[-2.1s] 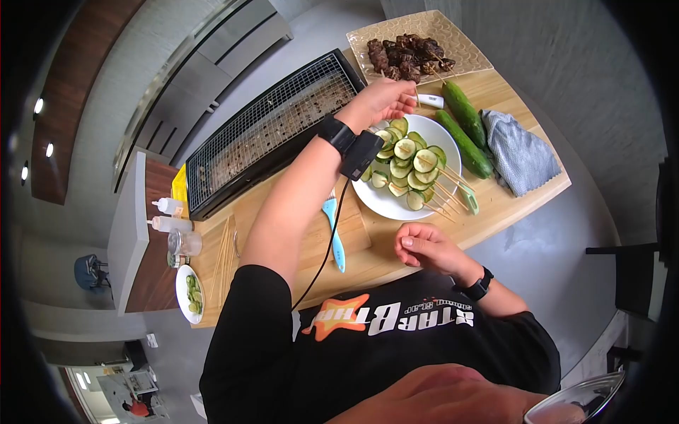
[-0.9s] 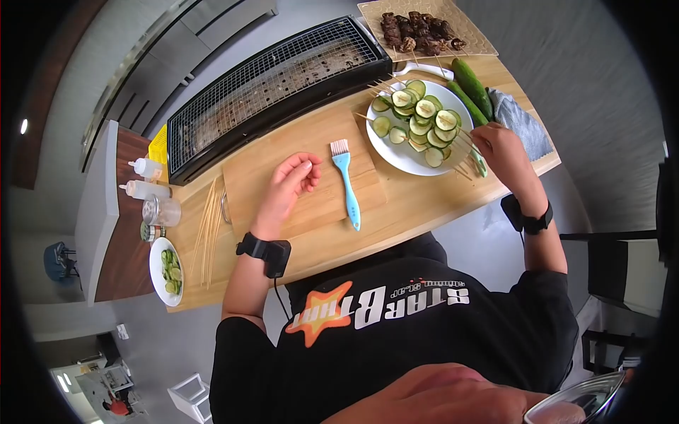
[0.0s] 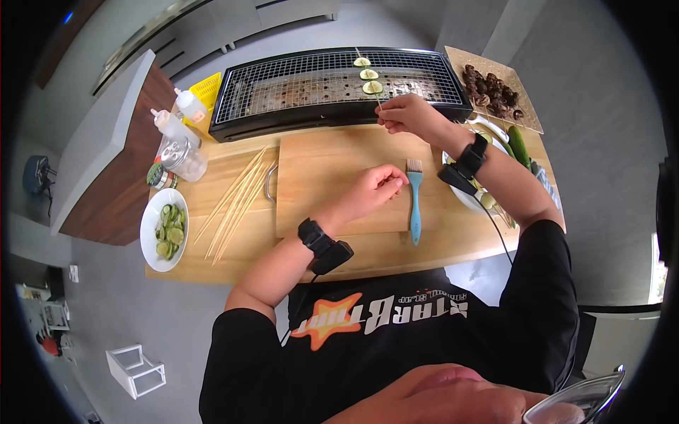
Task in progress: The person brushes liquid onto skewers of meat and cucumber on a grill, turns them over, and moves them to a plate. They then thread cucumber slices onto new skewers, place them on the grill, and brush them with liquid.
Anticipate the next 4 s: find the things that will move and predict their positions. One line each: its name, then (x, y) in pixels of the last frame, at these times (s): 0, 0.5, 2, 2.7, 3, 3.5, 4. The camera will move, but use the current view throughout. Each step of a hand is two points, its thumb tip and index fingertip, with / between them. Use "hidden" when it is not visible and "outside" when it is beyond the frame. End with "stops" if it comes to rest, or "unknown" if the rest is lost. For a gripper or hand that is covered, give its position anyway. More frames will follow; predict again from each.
cucumber slice skewer: hidden (478, 148) (418, 80) (385, 79) stops
cucumber slice skewer: hidden hidden (432, 77) (413, 76) stops
right hand: (382, 112)/(378, 115) (491, 155)/(491, 148) (437, 120)/(442, 130) (415, 100)/(420, 109) (412, 98)/(421, 111) (497, 192)/(507, 186) (504, 216)/(506, 213)

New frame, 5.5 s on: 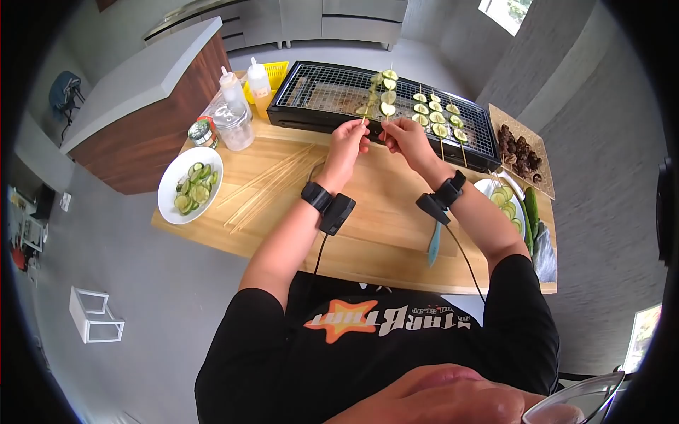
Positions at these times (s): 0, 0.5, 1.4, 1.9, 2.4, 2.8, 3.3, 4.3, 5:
cucumber slice skewer: (388, 96) (393, 107) (399, 106) stops
cucumber slice skewer: hidden hidden hidden hidden hidden hidden (506, 214) (501, 216) (493, 133)
cucumber slice skewer: hidden hidden hidden hidden hidden hidden hidden (509, 210) (494, 135)
left hand: (363, 125)/(368, 123) (363, 129)/(365, 129) (372, 131)/(372, 130) (352, 120)/(357, 119) (353, 123)/(354, 119) (368, 129)/(369, 124) (367, 130)/(365, 122) (408, 170)/(406, 176) (406, 173)/(404, 177)
right hand: (385, 122)/(385, 133) (391, 133)/(385, 138) (401, 134)/(392, 136) (417, 169)/(403, 173) (481, 209)/(466, 205) (475, 228)/(463, 223) (516, 228)/(514, 224) (529, 249)/(526, 252) (508, 180)/(501, 182)

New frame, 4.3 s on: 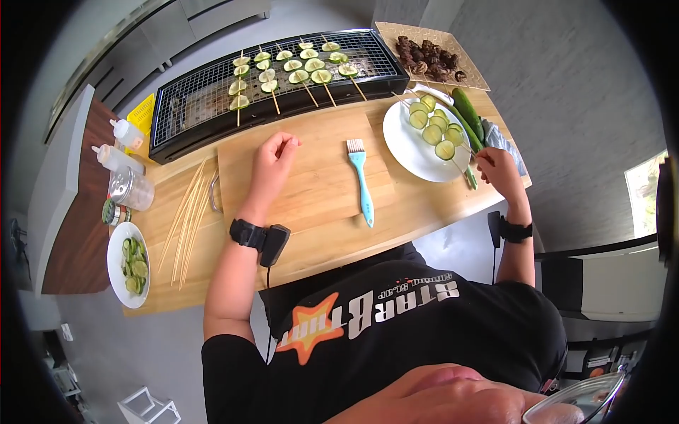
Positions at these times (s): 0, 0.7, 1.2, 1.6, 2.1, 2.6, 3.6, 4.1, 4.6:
light blue basting brush: (362, 182) (362, 182) (362, 182) (362, 182) (362, 182) (362, 182) (362, 182) (370, 194) (284, 39)
cucumber slice skewer: (433, 135) (382, 52) (366, 57) stops
cucumber slice skewer: (439, 124) (383, 53) (361, 58) (354, 50) (216, 84) (203, 89) stops
left hand: (296, 140)/(298, 147) (297, 145)/(298, 148) (298, 145)/(297, 149) (298, 145)/(300, 149) (296, 145)/(296, 147) (299, 155)/(296, 142) (298, 146)/(300, 148) (294, 142)/(296, 146) (236, 128)/(248, 126)
right hand: (480, 159)/(478, 161) (420, 95)/(412, 101) (387, 90)/(396, 90) (384, 75)/(388, 82) (238, 107)/(241, 118) (204, 118)/(203, 130) (378, 203)/(360, 198) (379, 199)/(362, 190) (280, 35)/(282, 25)

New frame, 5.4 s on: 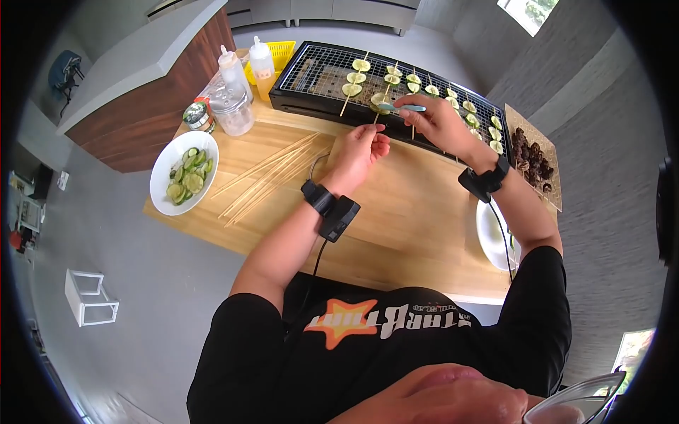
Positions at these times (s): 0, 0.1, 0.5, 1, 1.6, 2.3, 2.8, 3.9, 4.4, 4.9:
light blue basting brush: (399, 107) (406, 106) (446, 108) (453, 146) (447, 145) (471, 145) (415, 80) (370, 70) (389, 61) (374, 70)
cucumber slice skewer: (385, 92) (386, 93) (386, 91) (402, 90) (419, 106) (393, 79) (383, 85) stops
left hand: (373, 125)/(383, 129) (373, 125)/(382, 129) (375, 120)/(383, 124) (392, 141)/(399, 141) (404, 163)/(409, 162) (378, 103)/(385, 109) (380, 114)/(381, 126) (336, 106)/(343, 115) (340, 97)/(346, 107) (341, 101)/(346, 110)
right hand: (405, 111)/(399, 107) (414, 109)/(406, 105) (457, 108)/(447, 107) (446, 114)/(437, 123) (439, 107)/(436, 125) (501, 107)/(477, 122) (424, 82)/(420, 77) (380, 73)/(377, 67) (397, 69)/(391, 63) (380, 76)/(375, 69)

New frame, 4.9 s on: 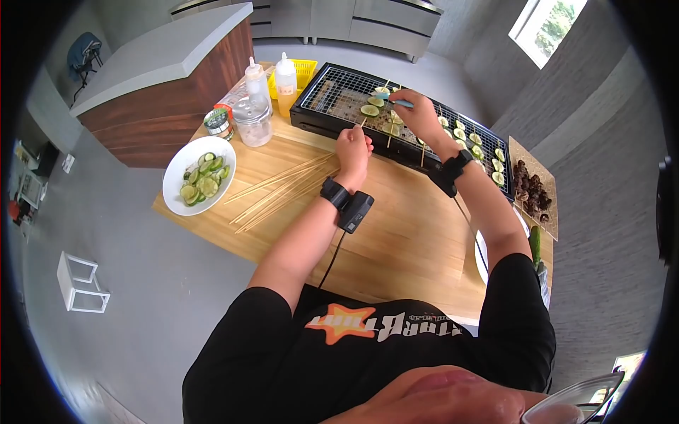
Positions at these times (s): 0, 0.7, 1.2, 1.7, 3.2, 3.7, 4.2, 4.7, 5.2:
light blue basting brush: (392, 99) (444, 113) (459, 142) (497, 167) (463, 158) (480, 147) (499, 155) (511, 189) (452, 241)
left hand: (359, 125)/(363, 134) (357, 130)/(350, 132) (415, 139)/(401, 145) (431, 146)/(422, 157) (422, 159)/(406, 148) (427, 160)/(413, 144) stops
right hand: (398, 105)/(393, 97) (451, 120)/(447, 114) (471, 154)/(465, 146) (512, 182)/(506, 172) (477, 167)/(470, 160) (488, 155)/(483, 149) (505, 164)/(501, 159) (518, 198)/(515, 191) (460, 248)/(469, 236)

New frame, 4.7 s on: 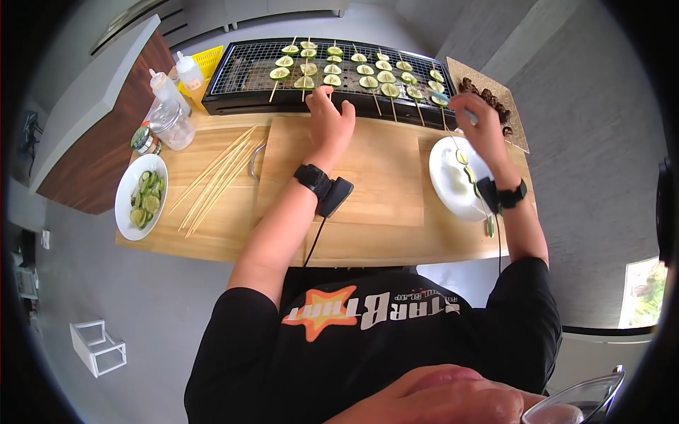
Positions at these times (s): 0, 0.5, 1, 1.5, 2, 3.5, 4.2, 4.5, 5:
light blue basting brush: (454, 106) (402, 178) stops
cucumber slice skewer: (365, 70) (365, 70) (365, 70) (365, 70) (369, 71) (486, 156) (481, 155) (480, 168) (509, 160)
cucumber slice skewer: (386, 77) (386, 77) (386, 77) (386, 77) (386, 77) (492, 164) (487, 180) stops
cucumber slice skewer: (408, 78) (408, 78) (411, 78) (487, 167) (479, 165) hidden hidden hidden hidden
cucumber slice skewer: (332, 69) (332, 69) (336, 71) (340, 73) (359, 80) (471, 159) (470, 160) (481, 178) (467, 175)
left hand: (346, 102)/(330, 92) (348, 99)/(331, 92) (340, 99)/(338, 99) (354, 102)/(358, 106) (381, 109)/(386, 115) (466, 210)/(464, 227) (469, 212)/(467, 229) (474, 223)/(471, 239) (468, 213)/(467, 232)
right hand: (462, 113)/(455, 106) (408, 183)/(415, 168) (422, 113)/(428, 124) (509, 209)/(507, 215) (508, 210)/(506, 209) (488, 208)/(482, 209) (497, 199)/(494, 200) (478, 208)/(470, 216) (511, 201)/(507, 206)

